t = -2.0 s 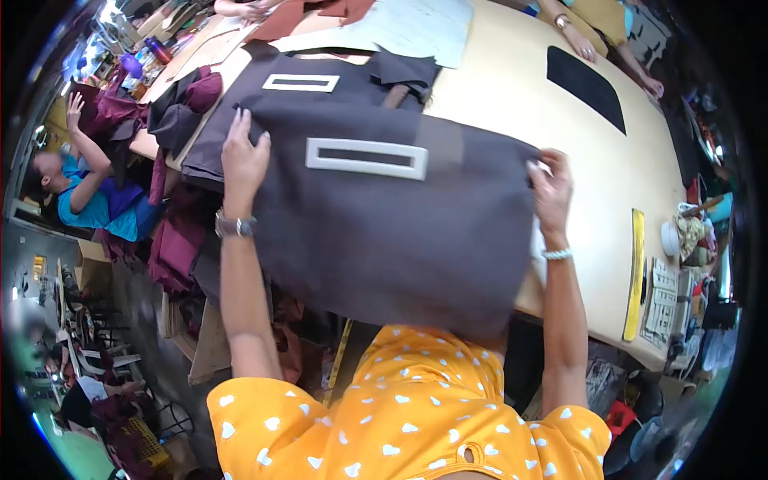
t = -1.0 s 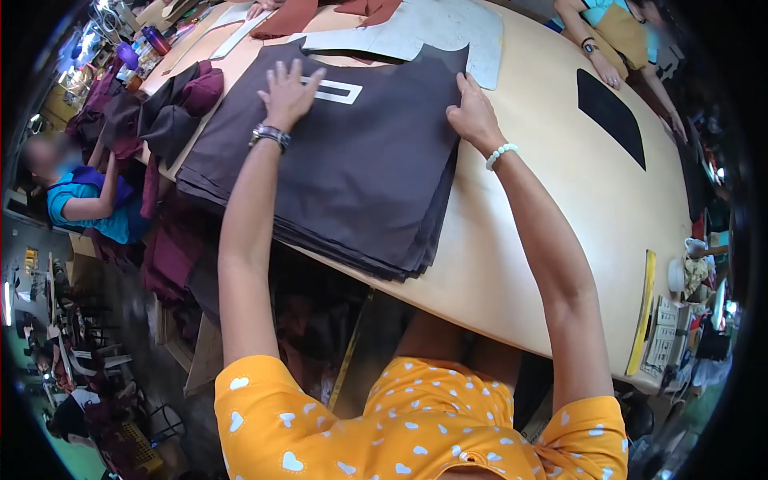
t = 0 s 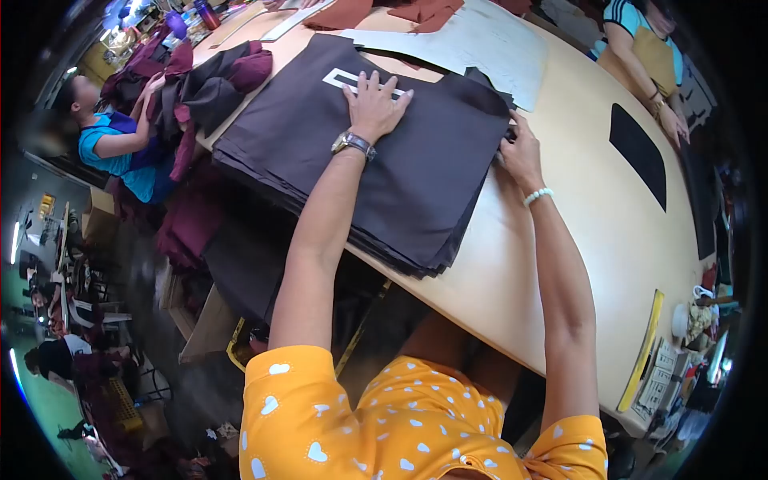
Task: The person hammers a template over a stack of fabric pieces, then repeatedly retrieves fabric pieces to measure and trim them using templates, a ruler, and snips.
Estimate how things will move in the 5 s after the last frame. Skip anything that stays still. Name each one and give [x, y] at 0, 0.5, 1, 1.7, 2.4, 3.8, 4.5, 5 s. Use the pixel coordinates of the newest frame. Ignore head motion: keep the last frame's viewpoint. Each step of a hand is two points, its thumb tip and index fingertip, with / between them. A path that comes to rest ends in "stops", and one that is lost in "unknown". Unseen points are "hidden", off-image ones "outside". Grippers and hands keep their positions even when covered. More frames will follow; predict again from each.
dark fabric panel with white rectangular frame: [372, 168] [390, 169] [516, 228] stops
hammer: hidden [503, 157] [443, 153] stops
plain dark fabric panel: [246, 266] [246, 266] [246, 266] [238, 278] [242, 270] [354, 354] [551, 335] [574, 256]
left hand: [410, 96]/[392, 78] [410, 98]/[394, 80] [399, 81]/[386, 62] [275, 286]/[267, 275] [261, 284]/[260, 271] [435, 366]/[434, 361] [626, 285]/[619, 269] [541, 137]/[543, 139]
right hand: [501, 135]/[511, 107] [537, 126]/[555, 104] [475, 170]/[506, 128] [478, 300]/[495, 272] [481, 299]/[492, 272] [444, 361]/[448, 321] [618, 321]/[614, 310] [647, 259]/[644, 253]

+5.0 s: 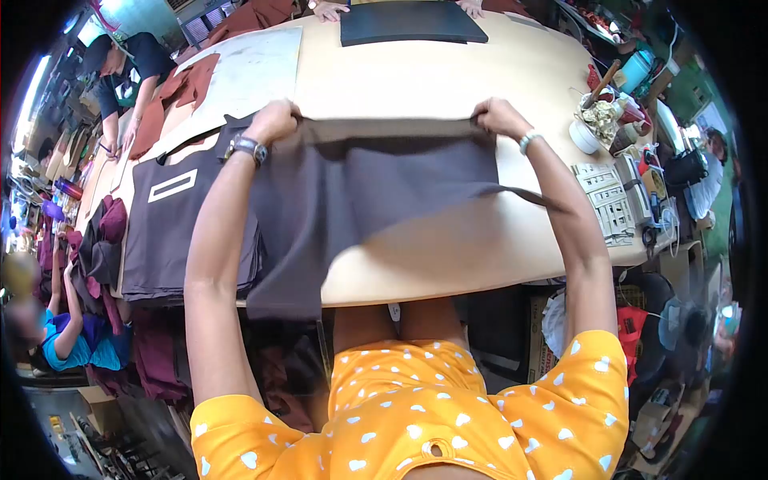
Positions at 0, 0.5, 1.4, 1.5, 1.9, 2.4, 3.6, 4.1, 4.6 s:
plain dark fabric panel: [378, 180] [448, 77] [383, 222] [376, 210] [376, 209] [399, 195] [402, 201] [401, 210] [396, 210]
left hand: [290, 120]/[297, 118] [283, 141]/[306, 104] [360, 160]/[357, 161] [343, 157]/[354, 165] [326, 198]/[318, 184] [349, 189]/[353, 165] [363, 219]/[363, 195] [354, 228]/[357, 210] [348, 245]/[348, 219]
right hand: [478, 118]/[475, 115] [598, 120]/[586, 90] [415, 188]/[401, 160] [376, 226]/[370, 214] [424, 153]/[444, 144] [448, 149]/[467, 128] [452, 149]/[476, 129] [466, 216]/[496, 188] [460, 218]/[491, 189]

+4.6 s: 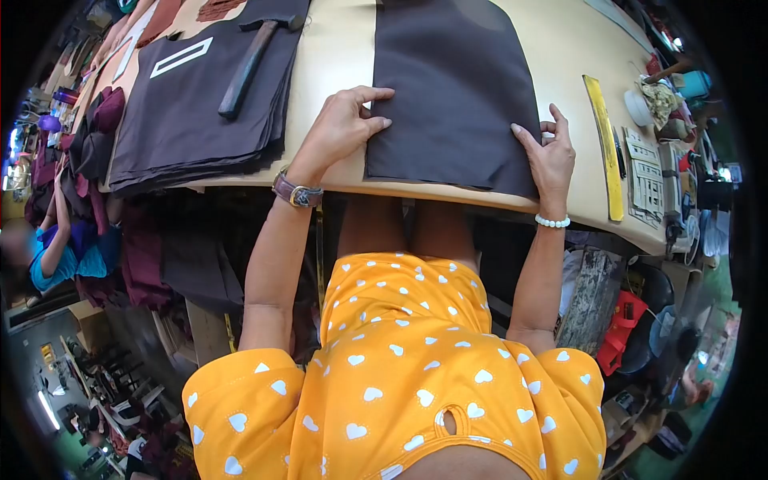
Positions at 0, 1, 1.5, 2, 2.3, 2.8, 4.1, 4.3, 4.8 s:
plain dark fabric panel: [450, 96] [450, 106] [451, 105] [455, 93] [453, 93] [449, 104] [453, 140] [459, 155] [454, 146]
black thread snips: [619, 156] [619, 156] [619, 156] [619, 156] [619, 156] [619, 156] [619, 134] [562, 108] [538, 109]
left hand: [386, 122]/[391, 94] [379, 125]/[385, 87] [529, 165]/[523, 127] [536, 181]/[534, 134] [535, 180]/[533, 134] [531, 192]/[531, 148] [525, 74]/[514, 63] [526, 86]/[520, 90] [522, 97]/[520, 100]
right hand: [515, 127]/[550, 111] [508, 129]/[549, 111] [562, 138]/[567, 120] [548, 144]/[546, 110] [536, 72]/[533, 47] [524, 61]/[531, 37] [611, 123]/[611, 115] [559, 99]/[549, 84] [540, 113]/[542, 92]

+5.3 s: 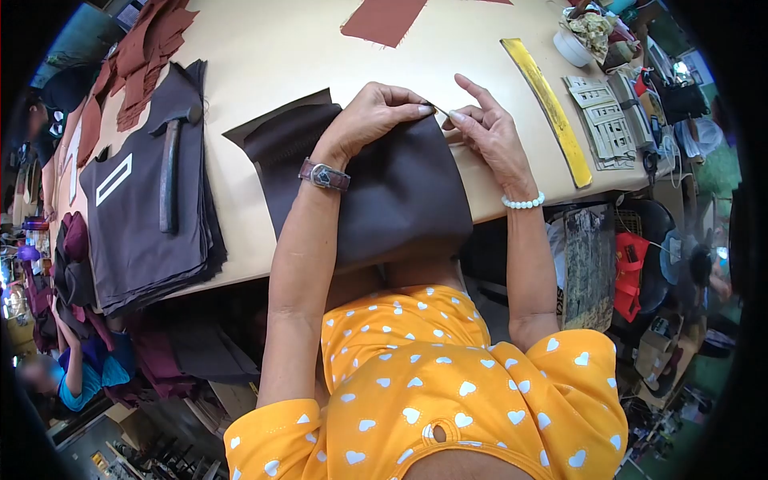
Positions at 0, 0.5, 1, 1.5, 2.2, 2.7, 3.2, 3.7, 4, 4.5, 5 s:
plain dark fabric panel: [370, 188] [368, 187] [367, 188] [371, 182] [348, 173] [351, 183] [316, 209] [388, 206] [380, 187] [414, 173] [380, 191]
black thread snips: [446, 115] [446, 114] [447, 115] [569, 97] [571, 112] stops
left hand: [428, 110]/[429, 114] [426, 110]/[427, 113] [427, 110]/[428, 113] [425, 111]/[432, 115] [310, 206]/[294, 204] [316, 211]/[290, 187] [243, 216]/[227, 204] [246, 218]/[228, 181] [245, 224]/[221, 191] [323, 204]/[288, 170] [322, 207]/[287, 173]
right hand: [453, 116]/[457, 83] [451, 118]/[457, 81] [452, 117]/[458, 80] [572, 85]/[593, 84] [454, 133]/[473, 89] [339, 195]/[342, 161] [391, 143]/[412, 97] [546, 149]/[528, 117] [544, 146]/[532, 118] [474, 206]/[495, 165] [574, 165]/[597, 161]

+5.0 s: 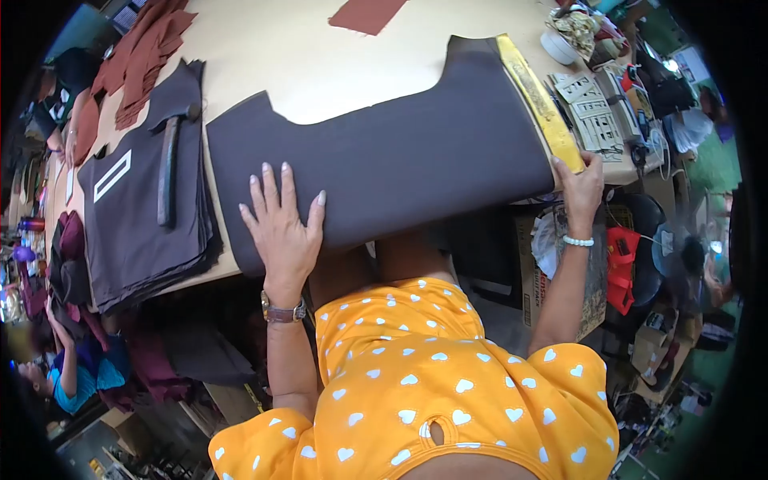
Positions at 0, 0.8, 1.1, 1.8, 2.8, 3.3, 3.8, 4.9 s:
plain dark fabric panel: [384, 162] [384, 162] [384, 162] [384, 162] [384, 162] [375, 176] [382, 177] [382, 177]
yellow ruler strip: [542, 102] [382, 116] [379, 137] [366, 123] stops
left hand: [316, 198]/[283, 166] [301, 198]/[237, 168] [299, 195]/[246, 159] [302, 193]/[275, 173] [302, 191]/[280, 172] [230, 117]/[223, 103] [293, 175]/[283, 158] [292, 179]/[279, 158]
right hand: [561, 157]/[583, 153] [520, 86]/[518, 73] [492, 115]/[508, 101] [486, 125]/[482, 102] [485, 124]/[486, 98] stops

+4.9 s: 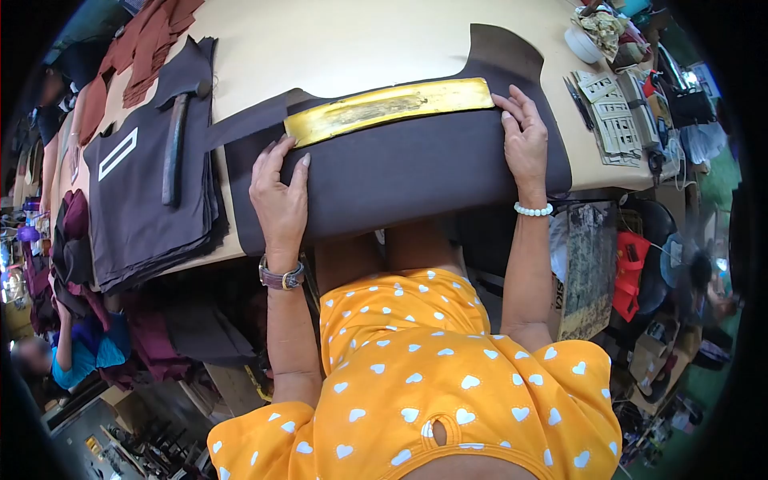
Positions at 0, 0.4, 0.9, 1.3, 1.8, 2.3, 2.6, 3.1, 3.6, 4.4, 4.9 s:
yellow ruler strip: [390, 106] [388, 107] [387, 106] [385, 105] [401, 102] [403, 102] [403, 101] [392, 102] [373, 107] [385, 102] [390, 103]
white rectangular frame template: hidden hidden hidden hidden hidden hidden [623, 85] [429, 131] [394, 140] stops
left hand: [304, 160]/[290, 138] [305, 160]/[293, 138] [304, 159]/[295, 138] [312, 154]/[301, 136] [347, 139]/[335, 119] [355, 142]/[341, 117] [354, 139]/[344, 115] [318, 121]/[321, 112] [325, 149]/[312, 116] stops
right hand: [507, 113]/[510, 89] [500, 113]/[496, 96] [496, 114]/[490, 102] [492, 116]/[490, 101] [503, 98]/[504, 89] [587, 92]/[593, 90] [629, 98]/[629, 99] [496, 120]/[491, 108] [456, 120]/[456, 113] [462, 124]/[469, 110] [459, 123]/[463, 117]

